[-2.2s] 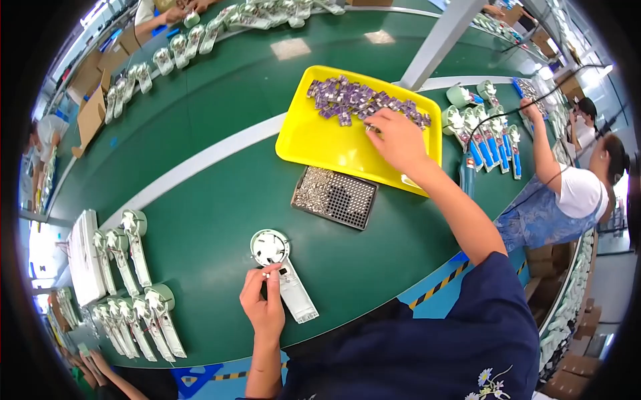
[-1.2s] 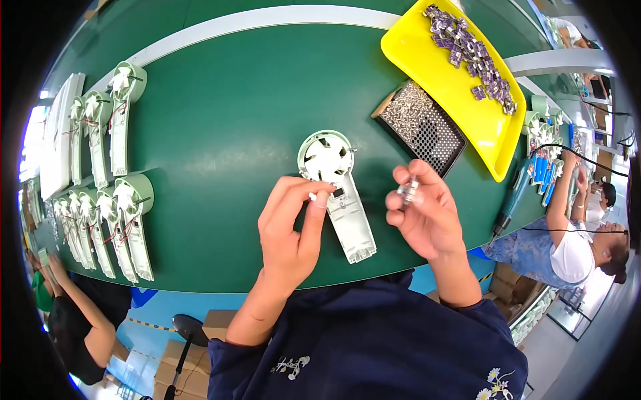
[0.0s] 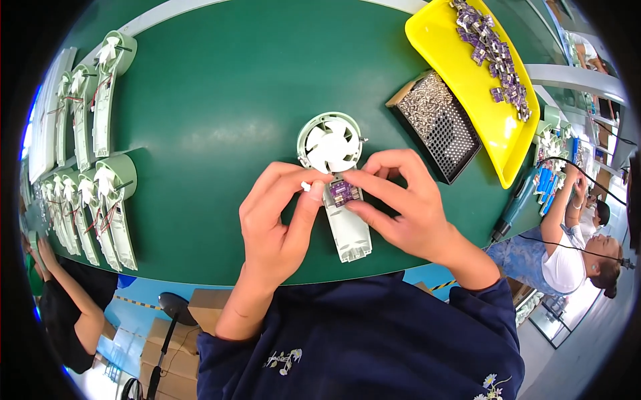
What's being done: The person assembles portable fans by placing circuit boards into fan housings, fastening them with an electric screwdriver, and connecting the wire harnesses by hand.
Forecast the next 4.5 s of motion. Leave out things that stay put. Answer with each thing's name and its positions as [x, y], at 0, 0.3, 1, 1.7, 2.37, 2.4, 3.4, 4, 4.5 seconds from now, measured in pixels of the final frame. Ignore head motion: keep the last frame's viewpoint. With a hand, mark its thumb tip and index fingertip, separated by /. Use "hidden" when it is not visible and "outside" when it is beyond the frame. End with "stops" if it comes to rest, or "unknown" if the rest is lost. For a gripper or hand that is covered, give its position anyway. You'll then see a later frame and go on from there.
pale green fan housing: [339, 185] [339, 184] [330, 182] [316, 180] [312, 182] [312, 182] [317, 182] [339, 179] [344, 179]
purple circuit board: [343, 192] [341, 191] [329, 193] [323, 186] [318, 189] [318, 189] [323, 189] [345, 185] [350, 185]
teal electric screwdriver: [516, 204] [516, 204] [516, 204] [517, 193] [564, 216] [562, 209] [561, 197] [505, 280] [515, 255]
left hand: [313, 183]/[320, 175] [319, 184]/[322, 177] [312, 183]/[316, 178] [316, 199]/[316, 188] [315, 200]/[310, 191] [315, 200]/[311, 191] [315, 203]/[313, 190] [331, 200]/[334, 185] [346, 201]/[340, 185]
right hand: [353, 209]/[347, 177] [353, 202]/[347, 180] [344, 202]/[339, 177] [508, 192]/[526, 191] [563, 270]/[595, 182] [558, 268]/[592, 176] [561, 265]/[592, 169] [494, 359]/[581, 270] [514, 340]/[580, 221]

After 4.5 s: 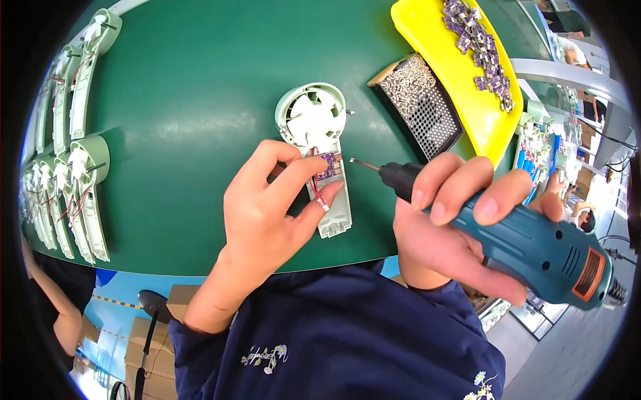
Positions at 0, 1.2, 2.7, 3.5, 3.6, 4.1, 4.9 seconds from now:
pale green fan housing: [322, 160] [324, 158] [318, 61] [316, 19] stops
pale green fan housing: [91, 195] [91, 195] [91, 195] [94, 189] [99, 182] [258, 182] [261, 181]
purple circuit board: [327, 166] [330, 162] [321, 61] [320, 7] stops
purple circuit board: [480, 83] [480, 83] [480, 83] [480, 83] [480, 83] [480, 83] [456, 95]
teal electric screwdriver: [506, 235] [532, 245] [549, 213] [526, 171] [519, 190] [500, 188] [498, 192]
left hand: [323, 183]/[318, 165] [315, 173]/[319, 162] [312, 61]/[316, 51] [82, 191]/[82, 181] [90, 190]/[91, 185] [234, 182]/[235, 178] [259, 191]/[257, 187]
right hand: [510, 325]/[575, 195] [543, 304]/[581, 203] [554, 232]/[563, 158] [509, 152]/[513, 137] [508, 170]/[504, 168] [492, 179]/[514, 179] [466, 97]/[458, 84]

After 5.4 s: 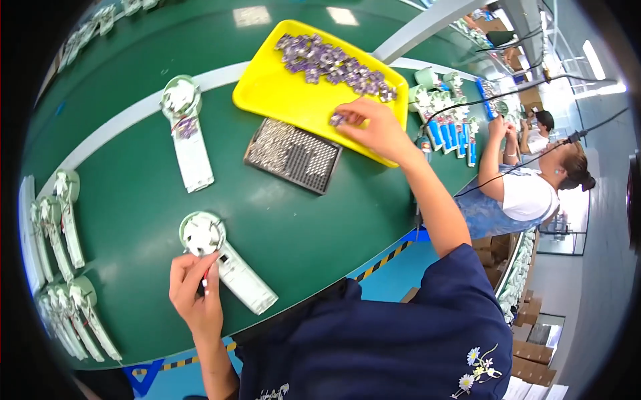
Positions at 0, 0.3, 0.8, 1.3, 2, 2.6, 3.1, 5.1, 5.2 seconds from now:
pale green fan housing: [227, 261] [239, 249] [239, 247] [238, 248] [236, 249] [232, 250] [229, 252] [242, 245] [242, 245]
purple circuit board: [338, 120] [255, 246] [228, 257] [230, 257] [234, 253] stops
teal electric screwdriver: [423, 155] [423, 155] [423, 155] [423, 155] [423, 155] [445, 172] [422, 196] [320, 192] [320, 196]
left hand: [213, 265]/[211, 255] [223, 254]/[219, 243] [223, 255]/[220, 247] [223, 254]/[221, 248] [233, 262]/[228, 255] [229, 259]/[224, 254] [230, 262]/[224, 258] [238, 260]/[235, 253] [238, 260]/[235, 253]
right hand: [340, 129]/[338, 110] [277, 249]/[263, 230] [256, 252]/[235, 243] [253, 255]/[233, 243] [268, 253]/[253, 236] [447, 169]/[442, 162] [458, 241]/[440, 156] [411, 217]/[349, 104] [410, 222]/[350, 105]

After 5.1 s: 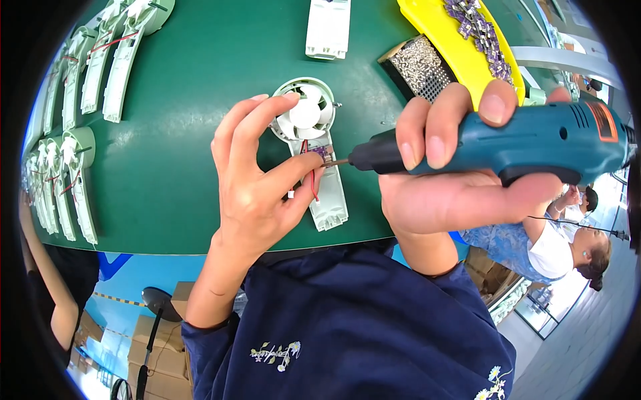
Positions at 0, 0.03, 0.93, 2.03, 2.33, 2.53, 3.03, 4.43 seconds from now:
teal electric screwdriver: [506, 142] [506, 146] [518, 179] [515, 227] [519, 227] [519, 222] [500, 234] [517, 166]
right hand: [571, 215]/[574, 94] [571, 219]/[575, 95] [537, 296]/[581, 133] [493, 333]/[610, 179] [503, 336]/[614, 199] [501, 333]/[600, 184] [476, 336]/[598, 209] [559, 263]/[594, 121]

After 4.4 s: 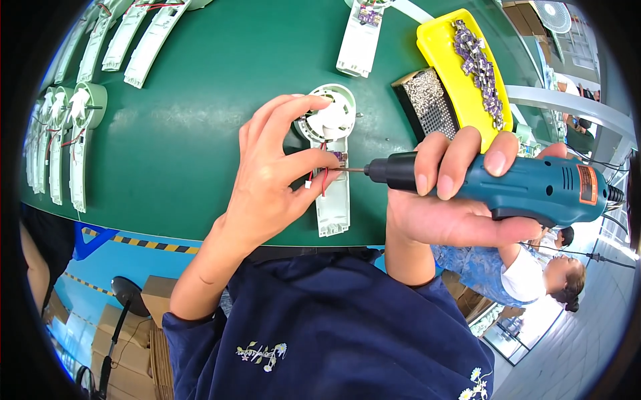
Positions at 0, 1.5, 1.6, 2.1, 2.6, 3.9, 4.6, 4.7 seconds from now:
teal electric screwdriver: [501, 184] [504, 233] [497, 233] [495, 237] [497, 229] [494, 228] [496, 211] [492, 236]
right hand: [537, 258]/[567, 147] [499, 311]/[577, 200] [492, 316]/[575, 204] [488, 325]/[580, 211] [492, 321]/[580, 202] [500, 324]/[584, 200] [505, 308]/[576, 177] [475, 324]/[571, 203]

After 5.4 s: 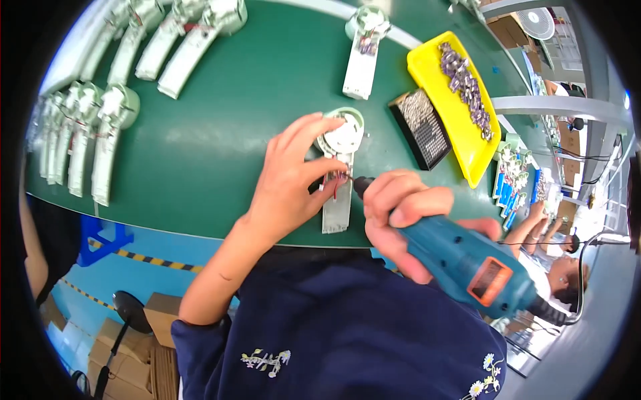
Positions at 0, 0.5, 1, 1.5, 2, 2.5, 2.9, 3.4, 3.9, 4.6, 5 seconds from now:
pale green fan housing: [339, 168] [304, 146] [307, 39] stops
pale green fan housing: [198, 43] [198, 43] [198, 43] [190, 52] [280, 167] [292, 176] [296, 177] [298, 177] [296, 179] [285, 178] [282, 177]
purple circuit board: [338, 174] [308, 148] [316, 32] stops
purple circuit board: hidden hidden hidden hidden hidden [331, 191] [299, 181] [300, 182] [302, 182] [288, 179] [283, 180]
teal electric screwdriver: [451, 255] [495, 198] [490, 208] [472, 202] [478, 205] [478, 205] [478, 205] [478, 205] [478, 205] [478, 205] [471, 207]
left hand: [331, 180]/[335, 169] [286, 130]/[289, 117] [266, 32]/[262, 4] [175, 52]/[177, 46] [271, 160]/[275, 155] [276, 169]/[271, 160] [268, 160]/[265, 154] [273, 162]/[271, 156] [291, 192]/[293, 182] [275, 188]/[277, 181] [271, 187]/[273, 180]
right hand: [408, 298]/[508, 216] [510, 224]/[516, 175] [496, 205]/[493, 195] [470, 196]/[487, 197] [435, 88]/[447, 89] [340, 200]/[343, 171] [310, 194]/[301, 172] [311, 193]/[305, 174] [307, 192]/[301, 170] [482, 194]/[498, 188] [467, 203]/[481, 207]

